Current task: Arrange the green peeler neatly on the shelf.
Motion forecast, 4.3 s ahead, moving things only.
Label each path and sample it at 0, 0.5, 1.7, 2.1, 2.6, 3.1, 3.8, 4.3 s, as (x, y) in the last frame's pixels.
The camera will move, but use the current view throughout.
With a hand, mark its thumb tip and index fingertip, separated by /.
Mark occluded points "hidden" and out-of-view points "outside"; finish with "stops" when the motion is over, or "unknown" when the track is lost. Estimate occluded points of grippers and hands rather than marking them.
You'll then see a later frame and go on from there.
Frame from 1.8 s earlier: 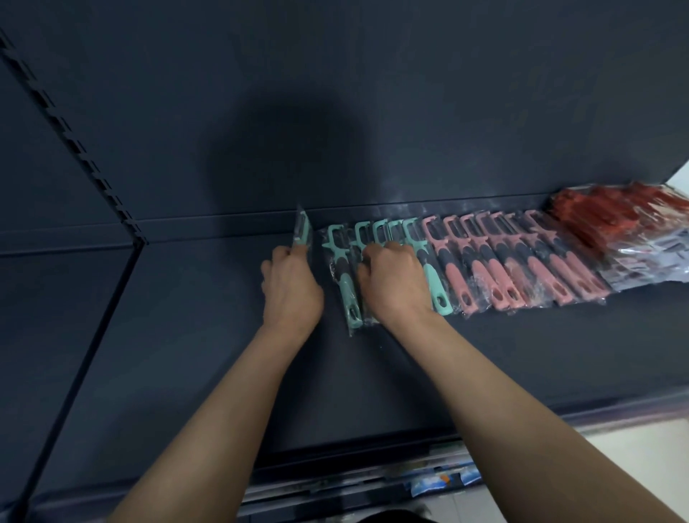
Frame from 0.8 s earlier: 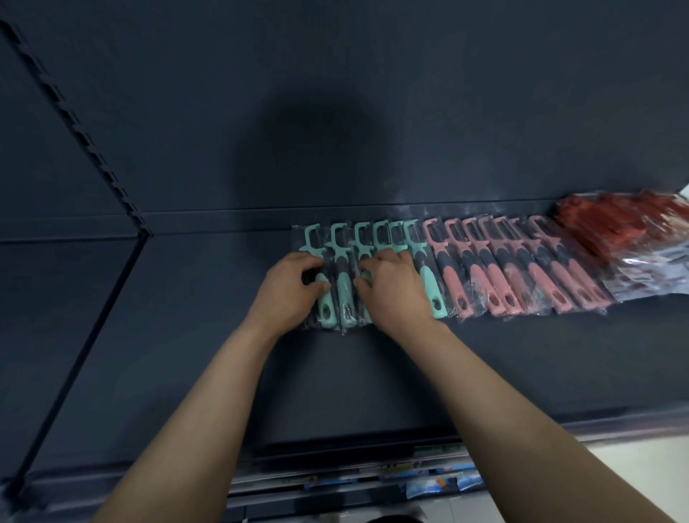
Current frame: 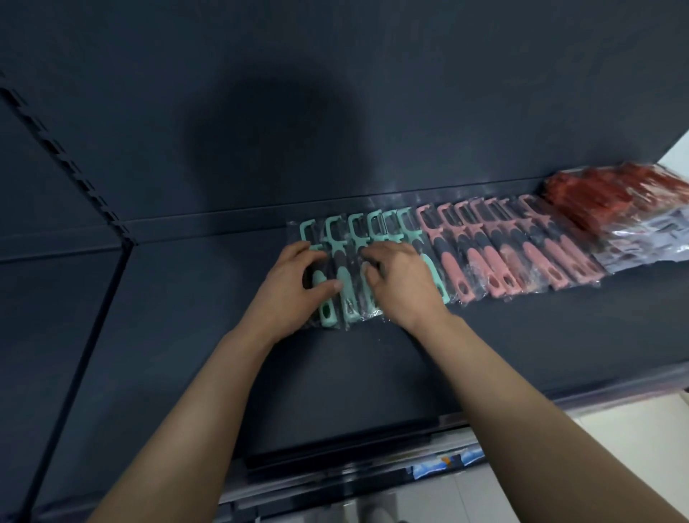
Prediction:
left hand: (342, 279)/(329, 246) (361, 307)/(349, 263) outside outside outside outside outside outside
right hand: (370, 263)/(365, 256) (381, 260)/(371, 257) outside outside outside outside outside outside

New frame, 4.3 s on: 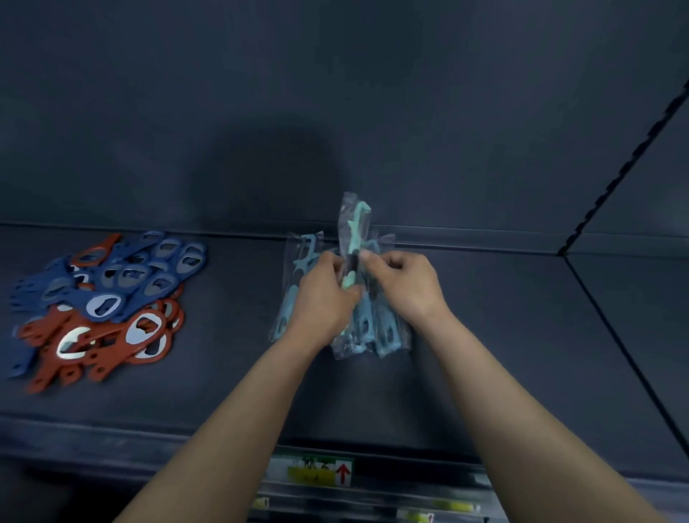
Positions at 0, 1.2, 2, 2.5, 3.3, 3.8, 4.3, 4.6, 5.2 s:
green peeler in plastic wrap: (352, 262) (440, 285) (548, 321) outside outside outside outside outside outside
bunch of wrapped blue peelers: (344, 300) (356, 299) (445, 308) (666, 338) outside outside outside stops
left hand: (361, 279)/(348, 264) (371, 309)/(334, 283) (461, 332)/(420, 294) (688, 373)/outside outside outside outside stops
right hand: (361, 248)/(367, 276) (423, 288)/(422, 284) (523, 317)/(529, 308) outside outside outside outside outside outside

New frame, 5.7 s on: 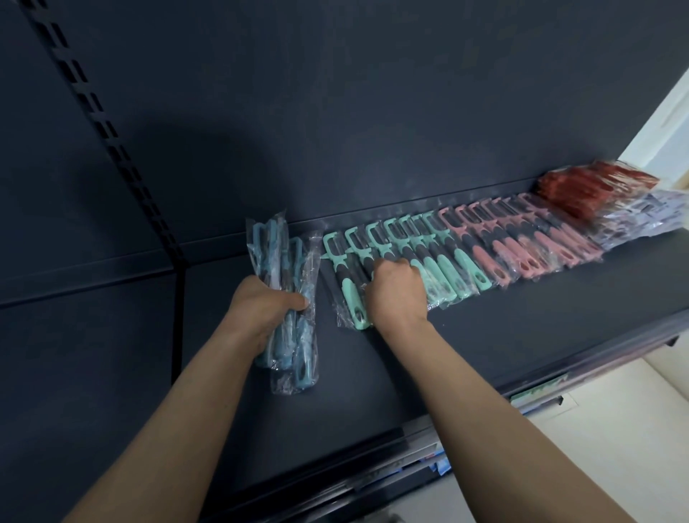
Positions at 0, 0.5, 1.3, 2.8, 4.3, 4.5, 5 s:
blue peeler in plastic wrap: hidden hidden (317, 314) (334, 281) stops
blue peeler in plastic wrap: hidden hidden hidden (262, 308) (309, 282) stops
bunch of wrapped blue peelers: (283, 301) (284, 301) (277, 288) (222, 307) (229, 307) (233, 306) (245, 302)
left hand: (308, 304)/(299, 293) (308, 304)/(299, 291) (310, 294)/(303, 282) (247, 305)/(229, 293) (249, 304)/(227, 289) (253, 303)/(231, 288) (266, 300)/(243, 282)
right hand: (391, 285)/(379, 275) (353, 287)/(355, 274) (305, 275)/(309, 278) (260, 291)/(275, 286) (314, 277)/(320, 271) stops

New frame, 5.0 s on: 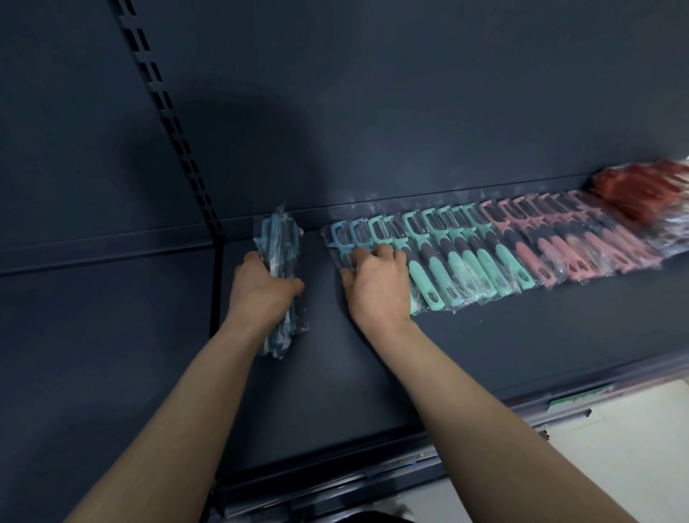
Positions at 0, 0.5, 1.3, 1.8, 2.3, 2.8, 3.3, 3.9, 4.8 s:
blue peeler in plastic wrap: hidden (292, 266) (314, 281) (323, 276) (323, 274) (327, 278) stops
blue peeler in plastic wrap: hidden hidden hidden hidden hidden (280, 281) (304, 276) (300, 282) (306, 284)
bunch of wrapped blue peelers: (281, 281) (267, 279) (265, 283) (263, 285) (267, 281) (253, 282) (248, 285) stops
left hand: (302, 281)/(280, 262) (278, 254)/(283, 252) (269, 261)/(266, 260) (266, 263)/(263, 260) (267, 264)/(267, 256) (264, 267)/(275, 254) (258, 276)/(263, 264) (260, 278)/(266, 267) (261, 275)/(272, 265)
right hand: (355, 262)/(357, 255) (277, 269)/(291, 264) (307, 282)/(319, 278) (331, 277)/(330, 271) (310, 263)/(314, 263) (274, 283)/(286, 269) (297, 272)/(302, 267) (309, 291)/(313, 282) (254, 279)/(265, 273)

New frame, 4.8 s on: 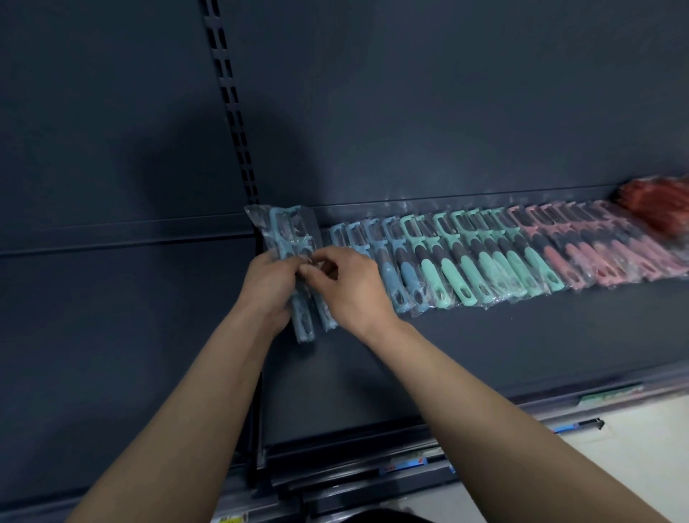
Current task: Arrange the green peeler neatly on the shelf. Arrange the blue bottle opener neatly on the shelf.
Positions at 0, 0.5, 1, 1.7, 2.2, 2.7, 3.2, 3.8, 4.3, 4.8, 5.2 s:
blue peeler in plastic wrap: (314, 270) (311, 274) (324, 275) (328, 277) (328, 277) (328, 277) (328, 277) (328, 277) hidden hidden hidden
bunch of wrapped blue peelers: (292, 274) (279, 281) (279, 283) (296, 274) (303, 282) (310, 279) (306, 281) (306, 281) hidden hidden hidden
left hand: (306, 262)/(317, 253) (291, 266)/(293, 262) (279, 260)/(290, 258) (294, 253)/(296, 252) (296, 264)/(281, 253) (298, 255)/(299, 253) (289, 256)/(294, 249) (105, 354)/(102, 330) outside outside outside
right hand: (302, 265)/(308, 260) (296, 282)/(314, 261) (328, 279)/(329, 275) (351, 260)/(347, 258) (359, 267)/(350, 264) (357, 265)/(350, 265) (347, 268)/(357, 253) (180, 316)/(188, 286) outside outside outside

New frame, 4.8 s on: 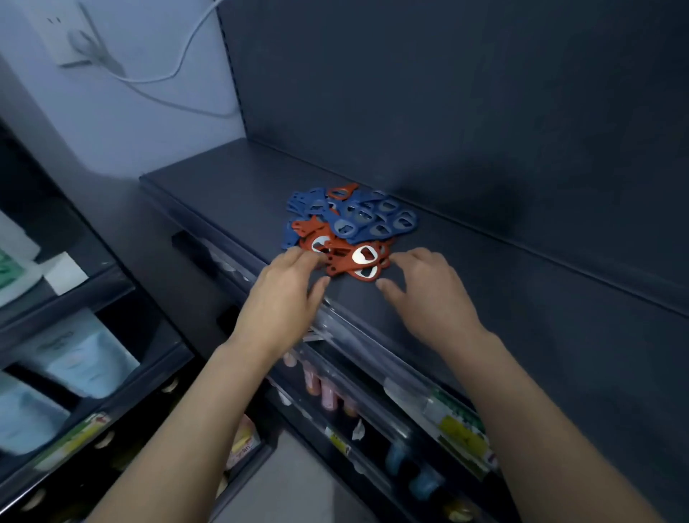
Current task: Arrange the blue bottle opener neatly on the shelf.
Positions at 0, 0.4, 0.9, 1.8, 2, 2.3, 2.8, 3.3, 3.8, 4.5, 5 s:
bunch of blue bottle openers: (363, 217) (363, 217) (365, 217) (383, 220) (385, 221) (385, 223) (388, 213) (389, 206) (407, 209) (585, 320) (665, 395)
small stack of blue bottle openers: (395, 225) (395, 225) (396, 227) (402, 250) (420, 253) (417, 251) (431, 249) (438, 233) (464, 241) (685, 353) outside
left hand: (327, 274)/(328, 255) (334, 229)/(333, 214) (361, 234)/(367, 192) (381, 235)/(392, 196) (383, 231)/(398, 198) (375, 239)/(394, 201) (381, 214)/(396, 198) (380, 206)/(391, 200) (395, 209)/(415, 200) (589, 325)/(623, 319) outside
right hand: (378, 276)/(389, 261) (369, 236)/(386, 225) (358, 224)/(400, 192) (385, 224)/(400, 221) (409, 222)/(426, 211) (375, 228)/(403, 205) (410, 240)/(439, 227) (424, 233)/(428, 238) (450, 238)/(451, 244) (682, 363)/(674, 364) outside

